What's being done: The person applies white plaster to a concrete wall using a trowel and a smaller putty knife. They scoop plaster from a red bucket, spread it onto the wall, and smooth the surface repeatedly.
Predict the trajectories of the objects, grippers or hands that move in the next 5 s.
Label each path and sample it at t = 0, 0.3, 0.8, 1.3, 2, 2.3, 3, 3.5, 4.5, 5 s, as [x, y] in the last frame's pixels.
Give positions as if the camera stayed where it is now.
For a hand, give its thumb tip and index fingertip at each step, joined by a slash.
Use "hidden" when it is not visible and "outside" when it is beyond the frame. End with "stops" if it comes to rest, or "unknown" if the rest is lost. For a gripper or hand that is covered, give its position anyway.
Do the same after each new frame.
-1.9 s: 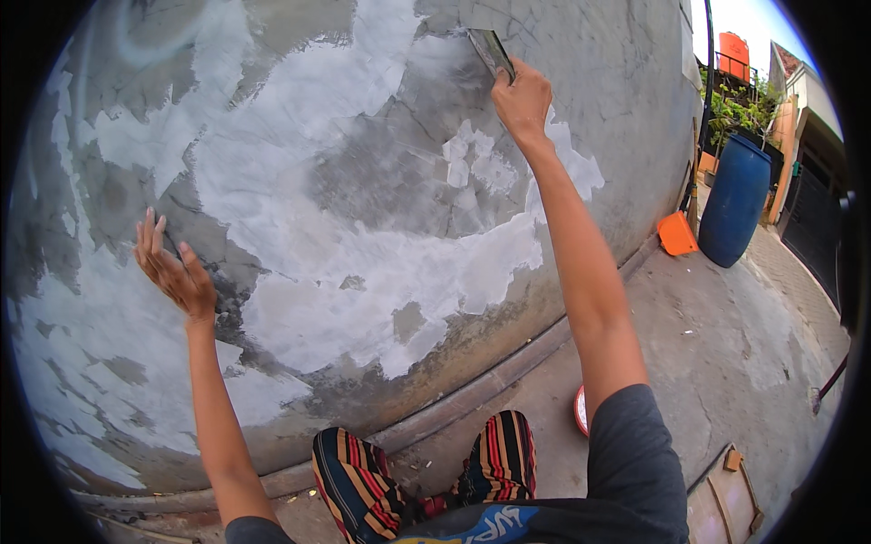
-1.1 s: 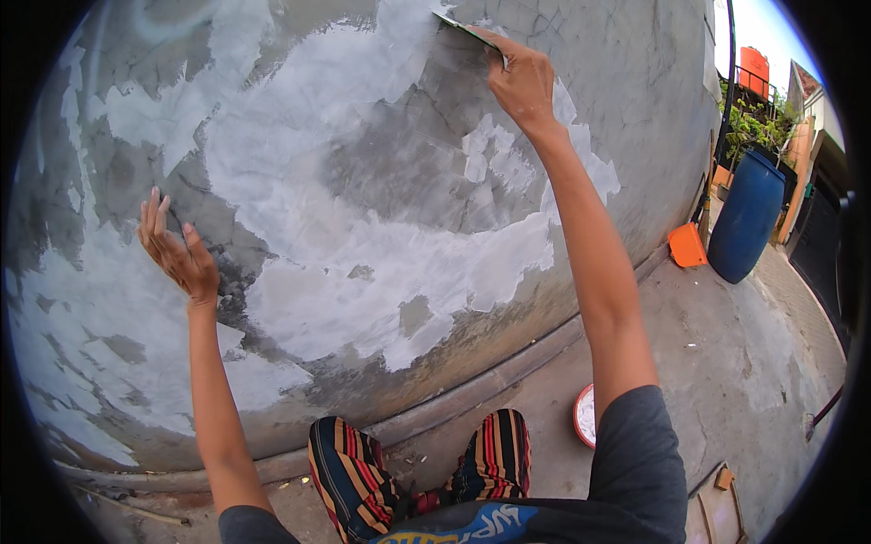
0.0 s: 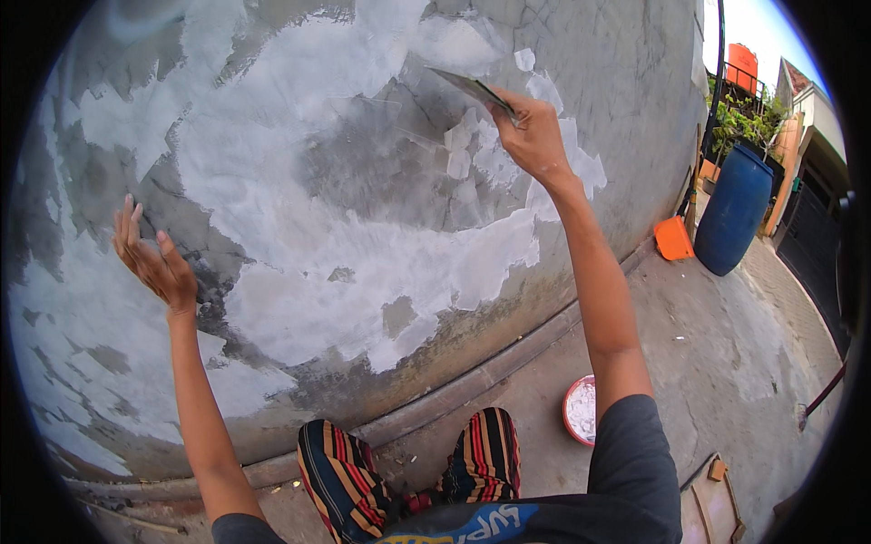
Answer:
flat rectangular metal trowel blade: [471, 88] [488, 38] [523, 38] [465, 76] [479, 226] [434, 343] [461, 120] [486, 63] [476, 185] [525, 100]
right hand: [492, 106]/[477, 87] [499, 69]/[492, 32] [534, 49]/[530, 32] [506, 100]/[463, 70] [489, 220]/[477, 218] [444, 329]/[431, 330] [462, 154]/[456, 110] [517, 86]/[491, 59] [502, 204]/[465, 183] [530, 120]/[529, 98]

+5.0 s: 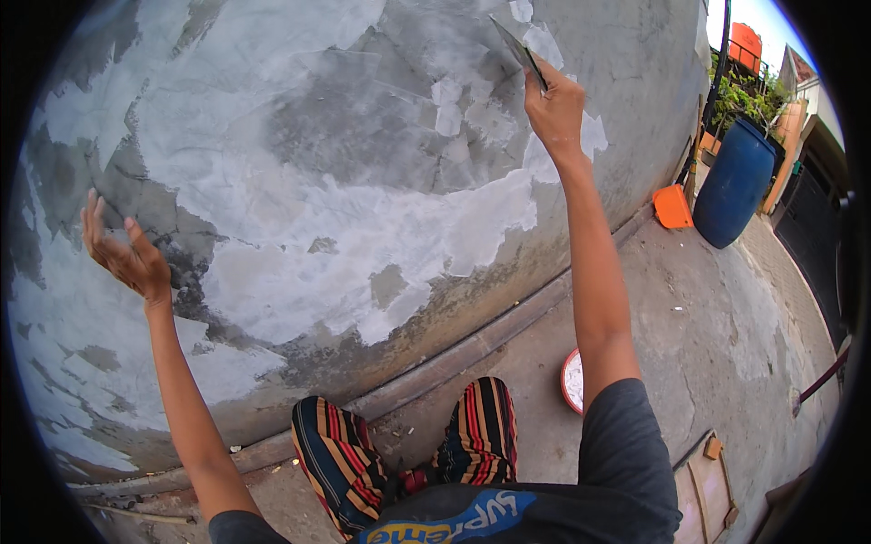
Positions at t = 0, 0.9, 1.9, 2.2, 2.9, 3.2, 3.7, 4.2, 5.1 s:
flat rectangular metal trowel blade: [519, 52] [494, 84] [435, 146] [445, 91] [436, 106] [550, 84] [512, 77] [538, 88] [463, 125]
right hand: [524, 73]/[522, 50] [510, 111]/[491, 80] [467, 169]/[440, 136] [459, 127]/[440, 85] [447, 144]/[433, 111] [537, 103]/[533, 80] [509, 109]/[508, 75] [536, 104]/[528, 76] [488, 151]/[460, 116]

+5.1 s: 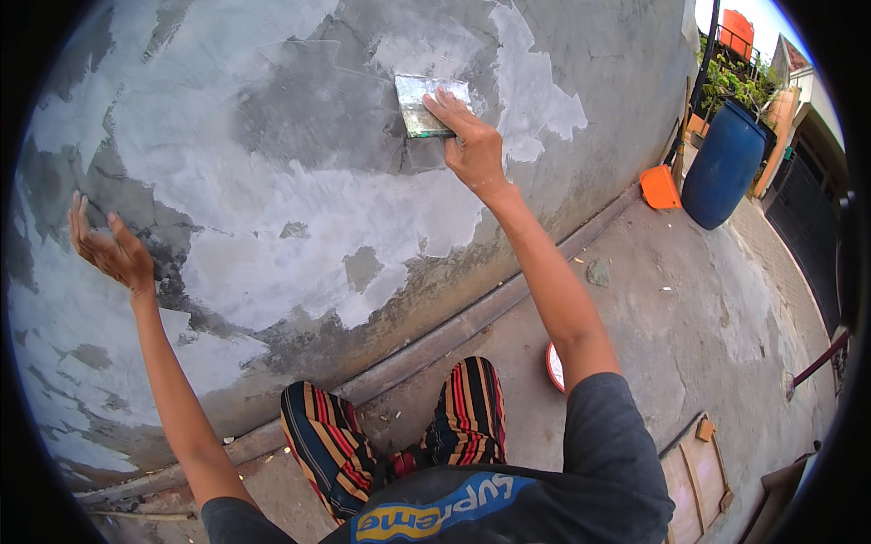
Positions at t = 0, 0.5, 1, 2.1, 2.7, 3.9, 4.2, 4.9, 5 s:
flat rectangular metal trowel blade: [433, 106] [413, 113] [489, 67] [412, 51] [471, 53] [406, 127] [431, 258] [418, 386] [396, 388]
left hand: [108, 211]/[87, 194] [106, 214]/[84, 199] [112, 210]/[91, 192] [112, 213]/[89, 197] [112, 217]/[89, 199] [112, 217]/[87, 200] [116, 222]/[87, 204] [417, 388]/[417, 388] [395, 389]/[398, 389]
right hand: [459, 132]/[429, 97] [433, 135]/[423, 103] [481, 83]/[482, 75] [416, 77]/[413, 57] [466, 65]/[474, 65] [404, 133]/[401, 119] [449, 260]/[436, 255] [467, 392]/[460, 392] [526, 384]/[518, 387]

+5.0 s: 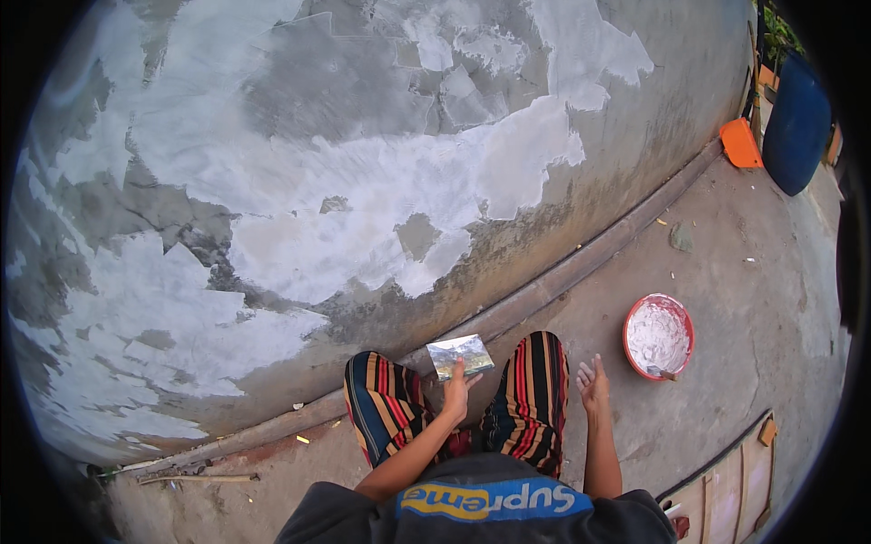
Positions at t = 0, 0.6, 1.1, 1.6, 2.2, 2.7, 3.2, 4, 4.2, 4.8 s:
flat rectangular metal trowel blade: [460, 358] [427, 375] [428, 371] [493, 355] [505, 357] [531, 356] [574, 357] [576, 370] [577, 370] [574, 382]
small putty knife: [661, 374] [661, 374] [661, 374] [608, 413] [611, 408] [625, 410] [639, 379] [642, 384] [642, 384] [645, 370]
red plaster bucket: [659, 337] [659, 337] [651, 345] [606, 378] stops
left hand: [458, 359]/[464, 358] [430, 377]/[428, 369] [428, 371]/[429, 365] [494, 357]/[498, 352] [505, 362]/[509, 356] [530, 363]/[535, 358] [573, 364]/[573, 359] [571, 378]/[574, 375] [573, 377]/[574, 373] [576, 387]/[576, 380]
right hand: [596, 358]/[589, 359] [639, 376]/[632, 381] [631, 371]/[627, 372] [585, 427]/[592, 432] [606, 416]/[612, 413] [621, 427]/[626, 421] [617, 415]/[623, 405] [619, 420]/[624, 409] [620, 419]/[625, 407] [612, 408]/[617, 396]

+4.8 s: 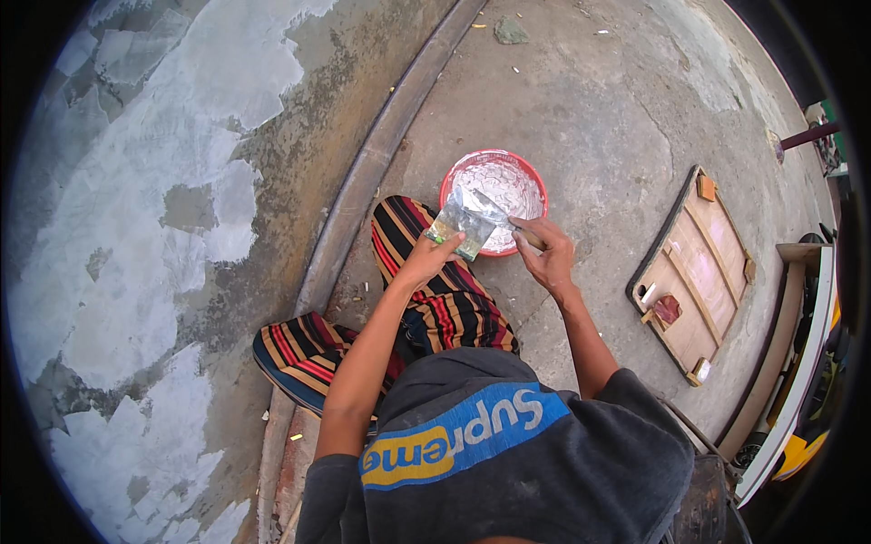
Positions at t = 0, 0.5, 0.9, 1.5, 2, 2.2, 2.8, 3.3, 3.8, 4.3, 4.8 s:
flat rectangular metal trowel blade: [460, 228] [451, 226] [435, 234] [417, 244] [382, 254] [380, 252] [391, 260] [242, 325] hidden hidden [293, 155]
small putty knife: [504, 218] [574, 175] [516, 215] [523, 234] [523, 208] [520, 223] [518, 219] [529, 221] [527, 223] [520, 227] [538, 227]
left hand: [464, 233]/[463, 224] [450, 232]/[450, 224] [441, 258]/[453, 230] [417, 259]/[414, 237] [367, 258]/[374, 252] [369, 253]/[371, 246] [377, 245]/[390, 236] [248, 311]/[251, 331] unknown
right hand: [519, 235]/[517, 220] [570, 209]/[573, 192] [522, 221]/[523, 225] [526, 243]/[530, 245] [530, 226]/[536, 214] [527, 232]/[531, 226] [523, 221]/[523, 219] [535, 230]/[541, 225] [532, 233]/[539, 228] [528, 239]/[529, 244] [531, 244]/[531, 241]

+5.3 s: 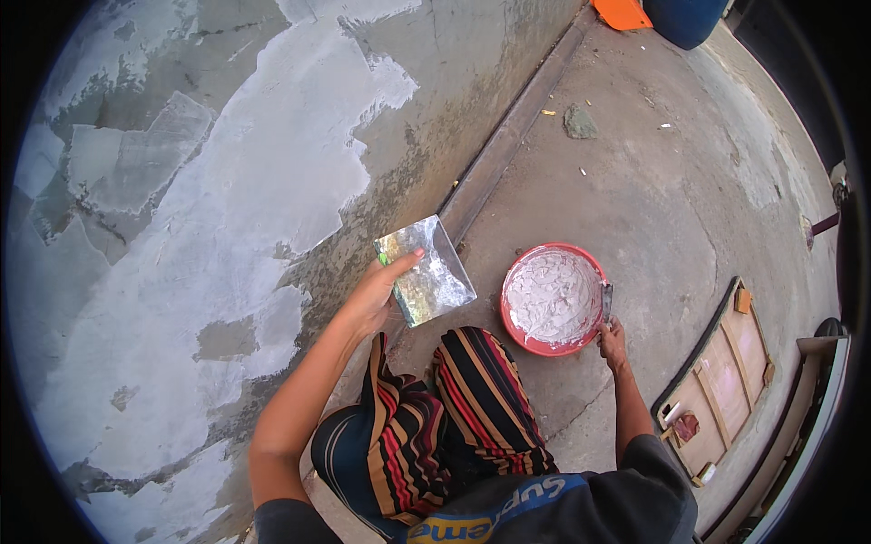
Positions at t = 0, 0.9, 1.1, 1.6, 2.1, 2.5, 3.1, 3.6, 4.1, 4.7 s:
flat rectangular metal trowel blade: [425, 271] [566, 300] [551, 298] [637, 274] [638, 204] [634, 183] [591, 139] [537, 86] [574, 136] [578, 135]
small putty knife: [607, 307] [619, 261] [619, 245] [629, 262] [655, 225] [654, 214] [645, 219] [637, 205] [660, 199] [666, 201]
red plaster bucket: [554, 299] [596, 219] [594, 214] [604, 225] [623, 191] [627, 179] stops
left hand: [420, 257]/[424, 254] [547, 291]/[562, 294] [532, 290]/[548, 288] [623, 264]/[631, 267] [632, 196]/[643, 221] [628, 172]/[635, 197] [581, 135]/[583, 139] [535, 84]/[524, 81] [568, 118]/[560, 121] [570, 120]/[566, 124]
right hand: [598, 323]/[600, 321] [602, 268]/[611, 276] [604, 253]/[609, 258] [608, 264]/[614, 271] [640, 231]/[653, 235] [654, 225]/[664, 219] [653, 220]/[657, 215] [640, 198]/[642, 188] [671, 207]/[669, 203] [679, 222]/[676, 209]

